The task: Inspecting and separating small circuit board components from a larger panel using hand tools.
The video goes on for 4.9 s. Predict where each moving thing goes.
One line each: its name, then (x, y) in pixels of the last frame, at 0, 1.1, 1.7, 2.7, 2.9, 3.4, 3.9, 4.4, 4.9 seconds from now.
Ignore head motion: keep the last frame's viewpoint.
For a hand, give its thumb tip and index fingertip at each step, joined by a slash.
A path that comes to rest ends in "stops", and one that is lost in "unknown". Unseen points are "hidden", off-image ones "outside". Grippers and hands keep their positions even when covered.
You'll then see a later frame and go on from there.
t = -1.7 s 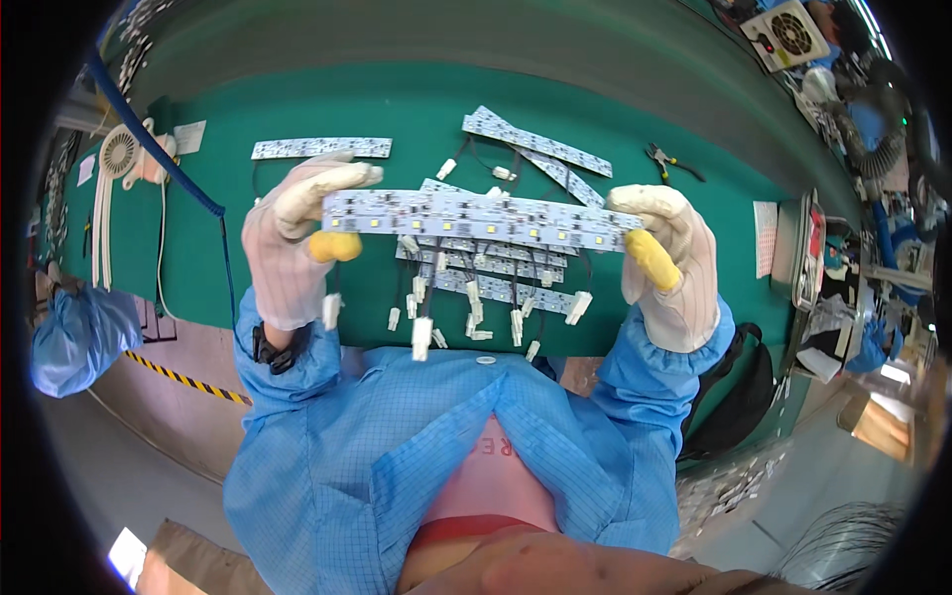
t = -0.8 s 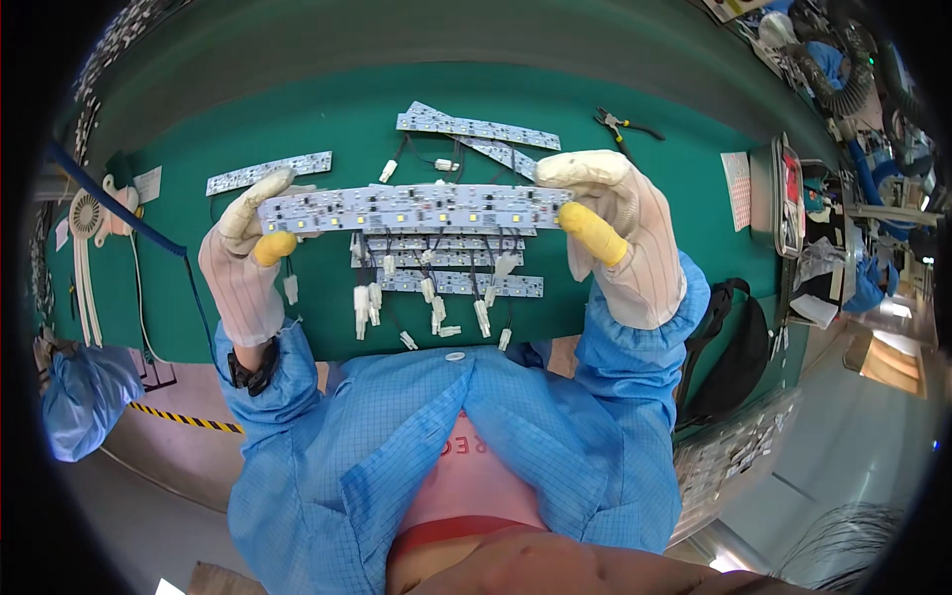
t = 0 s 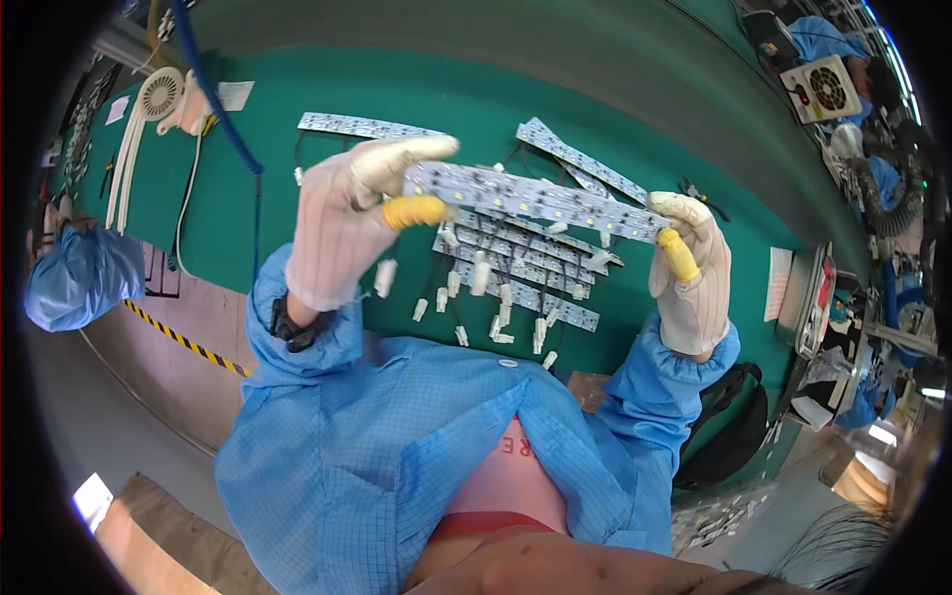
long white LED circuit board with wires: (538, 201) (523, 214) (532, 205) (510, 205) (519, 193) (535, 195) (387, 114) stops
long white LED circuit board with wires: (585, 162) (585, 162) (585, 162) (585, 162) (585, 162) (585, 162) (585, 162) (547, 226) (570, 236)
left hand: (448, 217)/(442, 150) (431, 153)/(429, 113) (429, 191)/(424, 136) (396, 154)/(413, 135) (400, 134)/(416, 109) (413, 169)/(434, 154) (317, 91)/(326, 88) (417, 238)/(467, 159) (470, 276)/(466, 196)
right hand: (668, 222)/(656, 200) (667, 288)/(645, 239) (683, 250)/(659, 209) (664, 268)/(630, 263) (657, 246)/(637, 243) (681, 217)/(631, 219) (632, 196)/(641, 167) (676, 235)/(678, 210) (708, 249)/(684, 208)

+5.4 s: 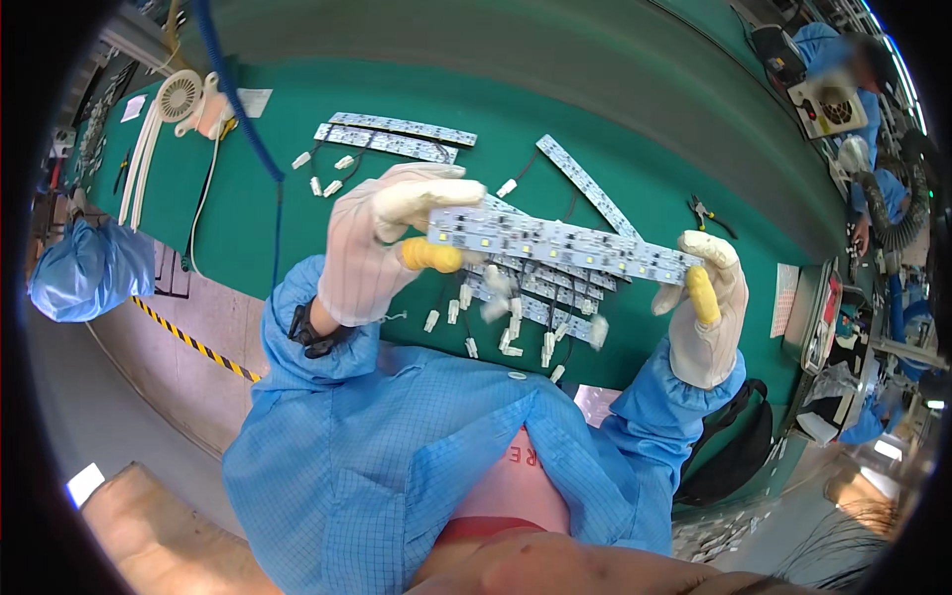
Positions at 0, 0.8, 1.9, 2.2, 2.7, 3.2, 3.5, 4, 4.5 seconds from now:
long white LED circuit board with wires: (567, 244) (531, 229) (536, 213) (526, 202) (533, 216) (523, 214) (543, 201) (403, 118) (410, 113)
long white LED circuit board with wires: (592, 189) (592, 189) (592, 189) (592, 189) (592, 189) (592, 189) (592, 189) (588, 184) (577, 247)
left hand: (473, 258)/(472, 197) (429, 176)/(427, 148) (437, 162)/(433, 122) (421, 199)/(430, 135) (412, 167)/(430, 146) (392, 169)/(416, 160) (420, 170)/(451, 148) (331, 100)/(339, 85) (485, 260)/(494, 198)
right hand: (701, 273)/(682, 233) (676, 294)/(654, 247) (675, 276)/(651, 226) (660, 226)/(648, 200) (660, 258)/(645, 259) (672, 235)/(634, 243) (675, 236)/(644, 209) (631, 229)/(644, 204) (681, 259)/(665, 240)

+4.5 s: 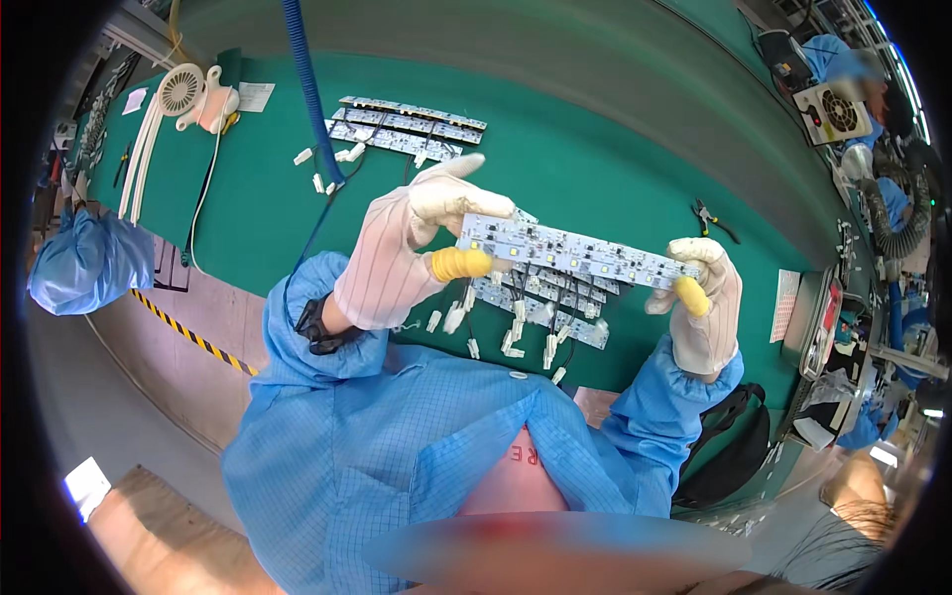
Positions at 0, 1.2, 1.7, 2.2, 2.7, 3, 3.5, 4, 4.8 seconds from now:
long white LED circuit board with wires: (583, 254) (551, 250) (548, 237) (559, 239) (558, 227) (558, 219) (567, 225) (570, 226) (419, 102)
left hand: (490, 265)/(501, 202) (432, 228)/(430, 167) (430, 175)/(432, 145) (463, 243)/(459, 179) (449, 189)/(451, 142) (448, 181)/(446, 129) (436, 187)/(456, 169) (430, 170)/(449, 159) (360, 75)/(360, 55)
right hand: (686, 268)/(670, 247) (660, 294)/(667, 257) (669, 306)/(660, 260) (693, 273)/(672, 231) (682, 280)/(670, 239) (678, 270)/(664, 229) (687, 267)/(656, 259) (687, 262)/(651, 268) (526, 218)/(536, 200)

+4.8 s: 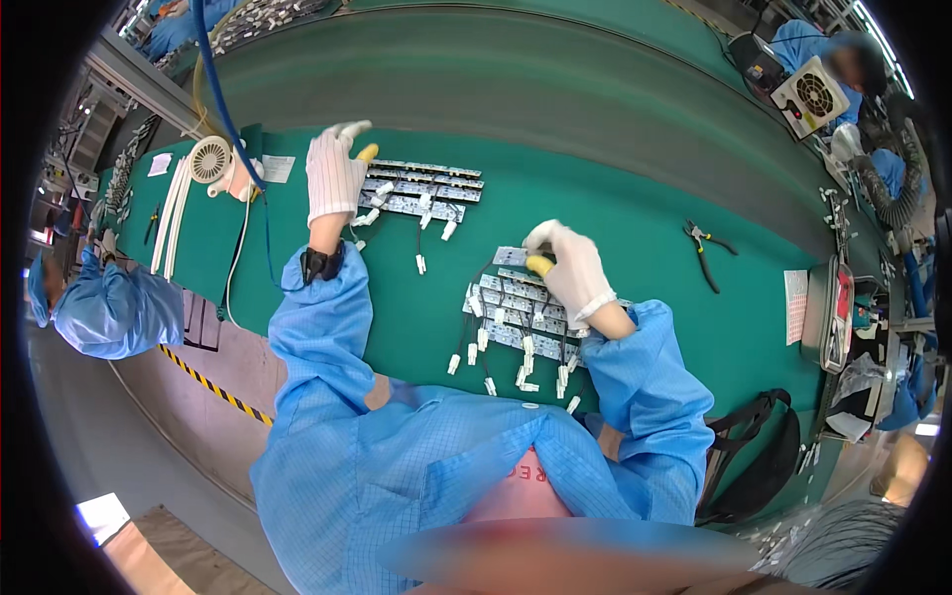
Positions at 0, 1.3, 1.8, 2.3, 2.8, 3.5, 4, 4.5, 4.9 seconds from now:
short white LED circuit board: (516, 257) (551, 289) (542, 283) (545, 294) (544, 287) (413, 155) stops
long white LED circuit board with wires: (556, 287) (556, 287) (556, 287) (556, 287) (556, 287) (577, 258) (568, 270) (580, 281) (568, 280)
left hand: (369, 145)/(367, 127) (524, 325)/(518, 268) (515, 303)/(516, 254) (520, 324)/(519, 269) (502, 295)/(511, 279) (388, 135)/(398, 112) (481, 272)/(496, 236) (486, 304)/(487, 257) (476, 304)/(480, 248)
right hand: (527, 259)/(534, 242) (583, 310)/(585, 263) (576, 324)/(580, 259) (579, 313)/(584, 264) (582, 288)/(561, 278) (625, 281)/(622, 266) (641, 291)/(655, 245) (687, 285)/(672, 252) (687, 289)/(669, 260)

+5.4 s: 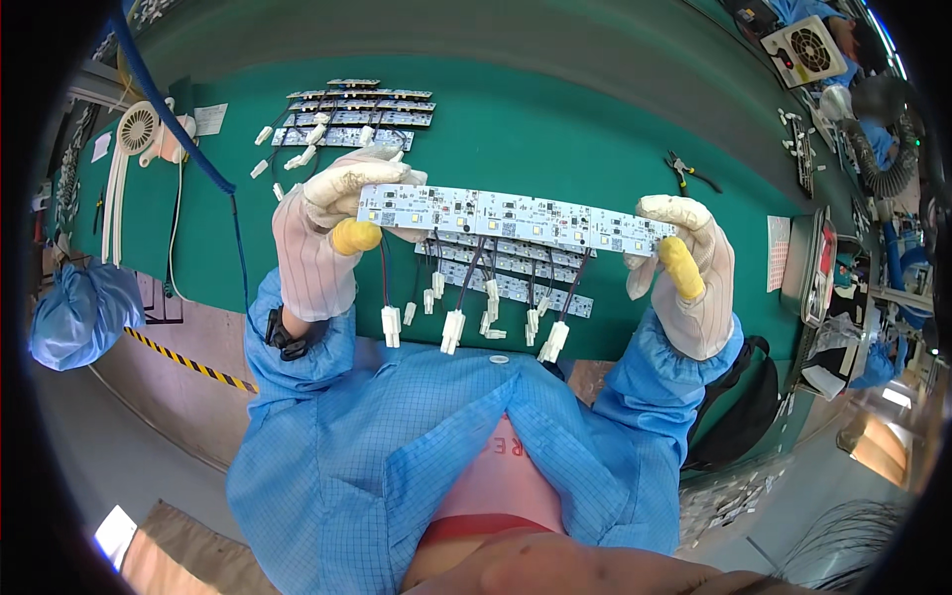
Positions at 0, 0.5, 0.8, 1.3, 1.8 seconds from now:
long white LED circuit board with wires: (518, 217) (520, 228) (512, 235) (508, 239) (504, 244)
left hand: (378, 226)/(391, 162) (374, 238)/(388, 167) (372, 250)/(378, 181) (378, 266)/(380, 201) (382, 283)/(378, 196)
right hand: (670, 234)/(647, 198) (668, 256)/(652, 210) (659, 266)/(655, 218) (663, 254)/(653, 207) (665, 248)/(653, 202)

